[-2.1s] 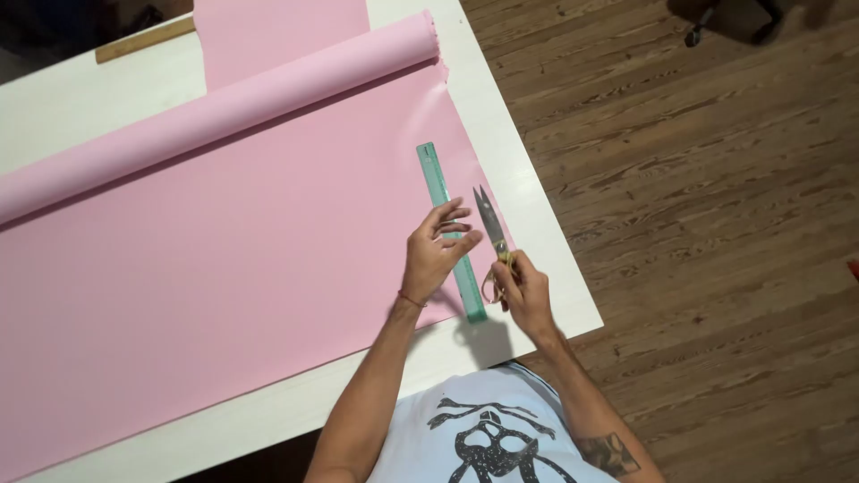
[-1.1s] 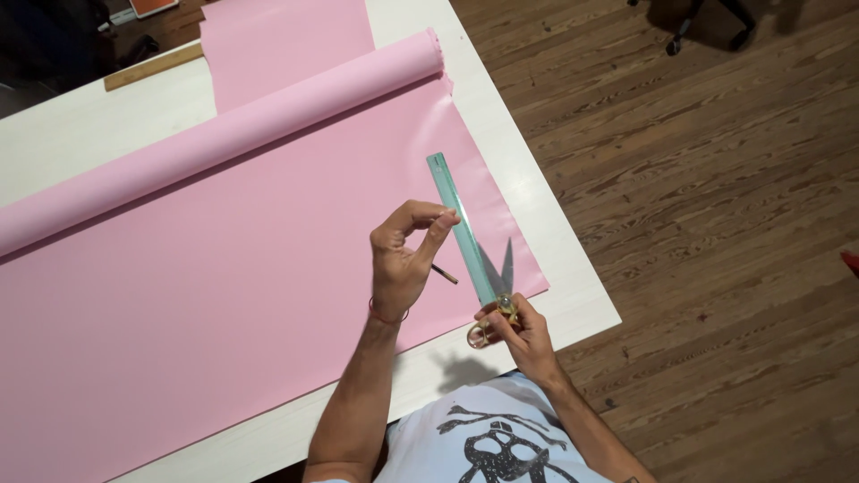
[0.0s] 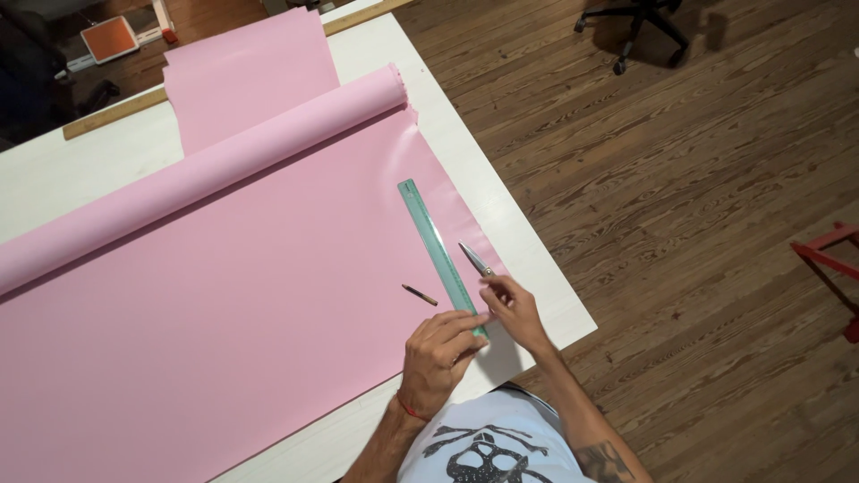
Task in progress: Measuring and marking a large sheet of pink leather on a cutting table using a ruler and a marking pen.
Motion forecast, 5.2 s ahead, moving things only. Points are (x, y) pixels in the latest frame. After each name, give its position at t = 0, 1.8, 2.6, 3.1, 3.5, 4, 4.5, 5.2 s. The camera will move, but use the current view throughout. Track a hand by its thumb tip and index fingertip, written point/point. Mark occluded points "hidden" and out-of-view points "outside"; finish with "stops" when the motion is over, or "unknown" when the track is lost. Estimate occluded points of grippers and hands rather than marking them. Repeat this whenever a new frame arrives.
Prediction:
black and gold marking pen: (420, 295) (420, 295) (420, 295) (420, 295) (420, 295) (420, 295) (409, 309) (442, 298)
left hand: (482, 346)/(480, 342) (510, 442)/(503, 433) (315, 322)/(360, 292) (177, 372)/(277, 290) (180, 438)/(271, 312) (408, 283)/(404, 255) (403, 314)/(406, 307) (436, 301)/(438, 295)
right hand: (481, 293)/(487, 279) (539, 458)/(534, 456) (731, 399)/(594, 365) unknown

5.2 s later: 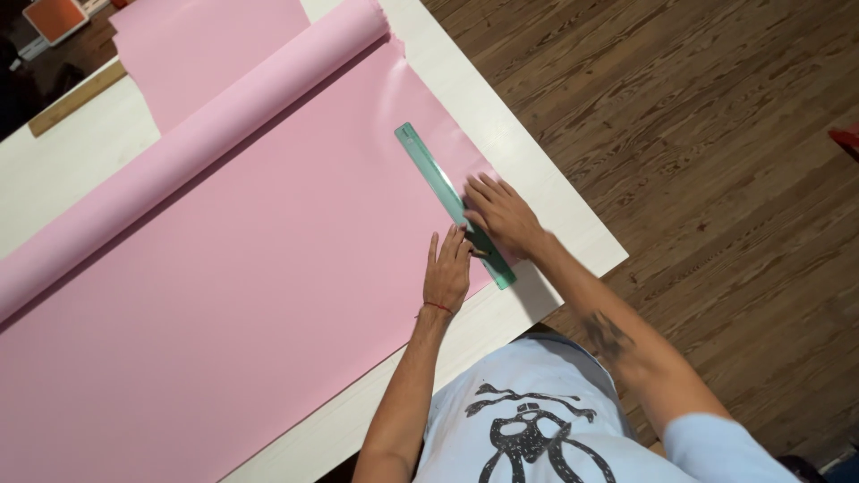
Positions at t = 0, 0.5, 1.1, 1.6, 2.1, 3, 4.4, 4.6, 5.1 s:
gold-handled scissors: (508, 219) (508, 219) (508, 219) (508, 219) (508, 219) (508, 219) (508, 219) (508, 234) (529, 240)
black and gold marking pen: (472, 251) (476, 245) (483, 241) (481, 246) (474, 246) (478, 256) (476, 273) stops
right hand: (467, 215)/(469, 188) (506, 157)/(507, 168) (510, 167)/(496, 155) (491, 166)/(493, 162) (507, 142)/(508, 149) (544, 197)/(545, 199) (512, 275)/(514, 253) (508, 273)/(513, 245) (522, 263)/(535, 243)

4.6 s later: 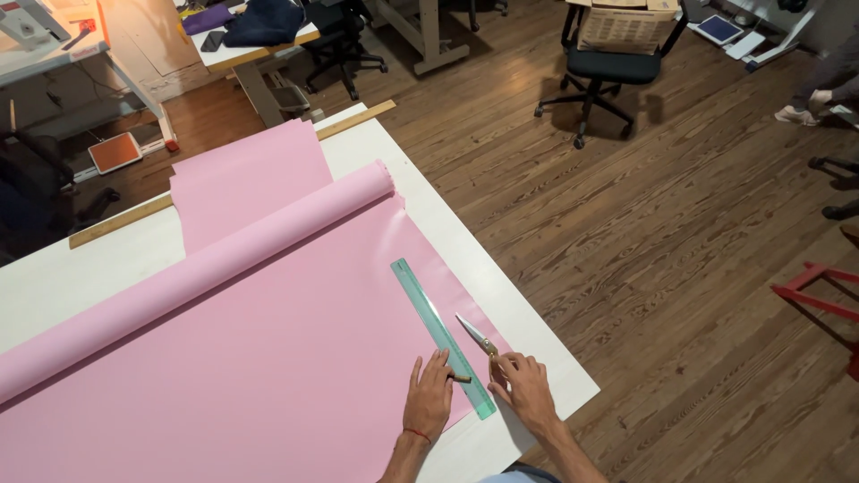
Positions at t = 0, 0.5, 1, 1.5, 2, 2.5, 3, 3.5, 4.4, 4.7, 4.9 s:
gold-handled scissors: (490, 349) (509, 356) (544, 354) (569, 351) (562, 364) (542, 377) (499, 393) (438, 415) stops
black and gold marking pen: (458, 377) (457, 377) (457, 377) (469, 382) (485, 379) (480, 388) (431, 385) (453, 411) (526, 382) (494, 405) (488, 416)
left hand: (451, 381)/(451, 376) (450, 380)/(451, 375) (449, 380)/(451, 378) (466, 378)/(466, 379) (488, 391)/(495, 368) (483, 392)/(482, 391) (439, 387)/(430, 381) (461, 411)/(449, 394) (470, 320)/(440, 281) (446, 332)/(419, 296) (438, 335)/(411, 299)
right hand: (489, 388)/(494, 360) (502, 380)/(515, 361) (536, 363)/(531, 362) (561, 363)/(550, 352) (561, 376)/(549, 360) (543, 387)/(531, 375) (443, 437)/(438, 398) (472, 398)/(457, 399) (528, 422)/(532, 382) (503, 439)/(504, 404) (497, 454)/(500, 418)

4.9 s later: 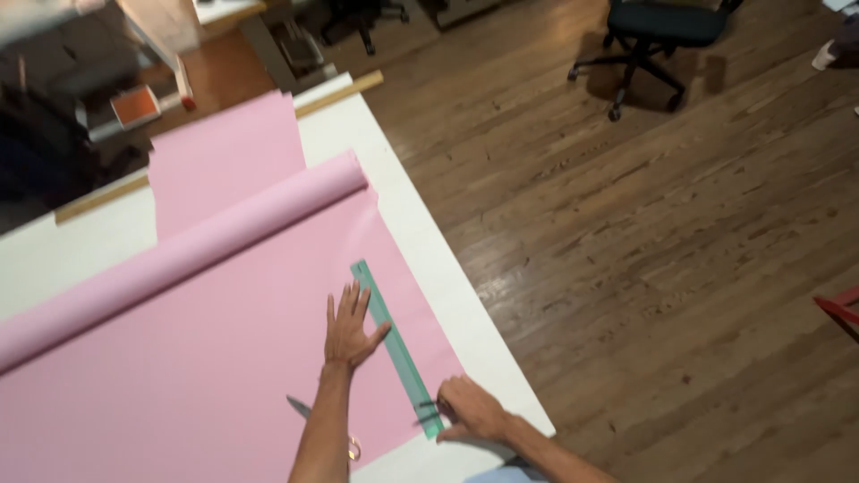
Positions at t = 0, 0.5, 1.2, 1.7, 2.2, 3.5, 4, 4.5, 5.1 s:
black and gold marking pen: (434, 404) (454, 370) (467, 354) (473, 374) (467, 363) (481, 347) stops
left hand: (391, 321)/(365, 284) (379, 312)/(354, 283) (368, 309)/(345, 286) (366, 315)/(343, 293) (364, 315)/(342, 292) (360, 315)/(338, 293) stops
right hand: (439, 442)/(446, 406) (450, 383)/(470, 382) (462, 364)/(483, 369) (454, 383)/(490, 379) (461, 366)/(485, 374) (486, 355)/(479, 343) stops

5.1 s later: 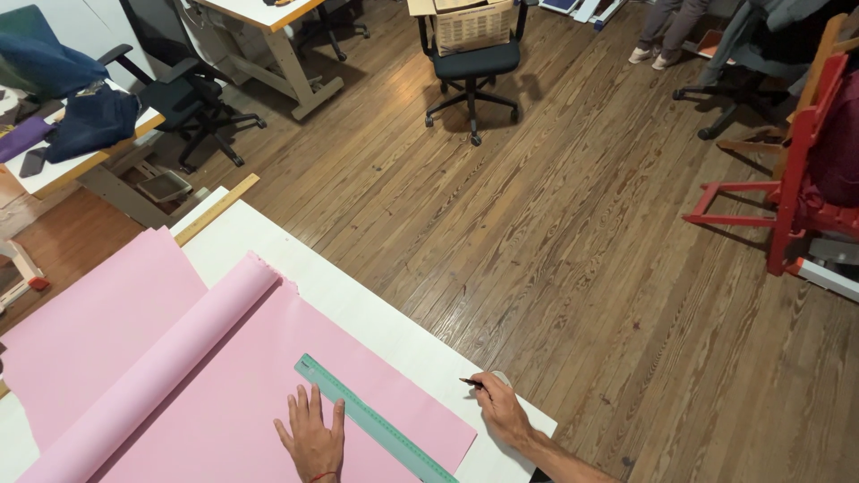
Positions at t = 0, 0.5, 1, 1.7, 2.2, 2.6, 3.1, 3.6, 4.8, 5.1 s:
black and gold marking pen: (472, 384) (473, 382) (474, 382) (510, 356) (512, 350) (513, 346) (509, 350) (492, 375) (485, 354) (511, 318)
green plastic ruler: (374, 424) (374, 424) (374, 424) (374, 424) (374, 424) (374, 424) (374, 424) (385, 376) (391, 332) (390, 329)
left hand: (341, 402)/(312, 387) (343, 400)/(314, 388) (345, 399)/(316, 384) (306, 397)/(261, 395) (310, 397)/(268, 389) (315, 393)/(274, 386) (380, 397)/(327, 367) (394, 364)/(346, 338) (400, 329)/(348, 307) (401, 325)/(350, 304)
right hand: (479, 390)/(472, 383) (480, 389)/(474, 383) (480, 389)/(475, 383) (507, 353)/(501, 347) (512, 350)/(506, 344) (513, 347)/(507, 341) (510, 349)/(505, 344) (483, 401)/(492, 370) (477, 399)/(482, 344) (510, 325)/(506, 321)

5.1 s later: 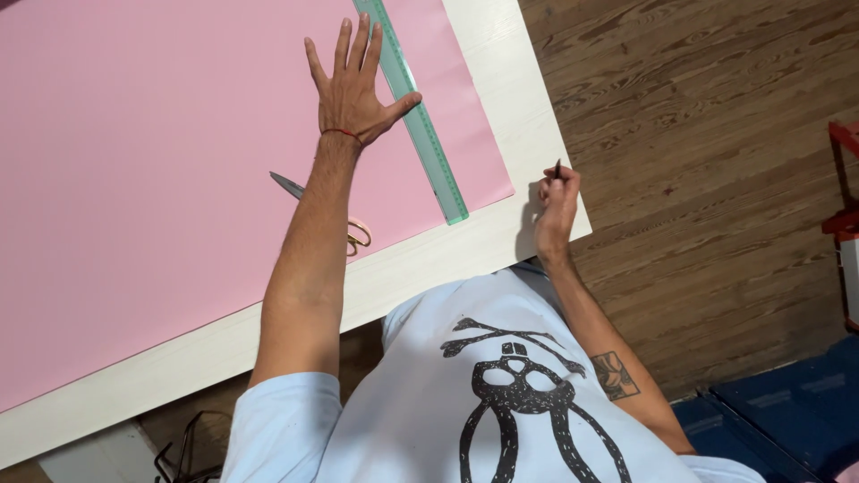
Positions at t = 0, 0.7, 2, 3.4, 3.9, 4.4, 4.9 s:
gold-handled scissors: (336, 220) (336, 220) (336, 220) (336, 220) (336, 220) (299, 243) (281, 181)
black and gold marking pen: (556, 174) (514, 75) outside outside (466, 121) (486, 186) hidden
green plastic ruler: (411, 107) (409, 97) (408, 76) (415, 81) (366, 134) stops
left hand: (428, 103)/(377, 27) (423, 100)/(386, 23) (425, 98)/(389, 29) (429, 101)/(392, 26) (372, 146)/(355, 104) (293, 286)/(308, 236) (250, 181)/(271, 188)
right hand: (549, 182)/(546, 173) (516, 70)/(527, 75) outside outside (477, 114)/(462, 107) (464, 166)/(472, 153) (613, 387)/(583, 356)

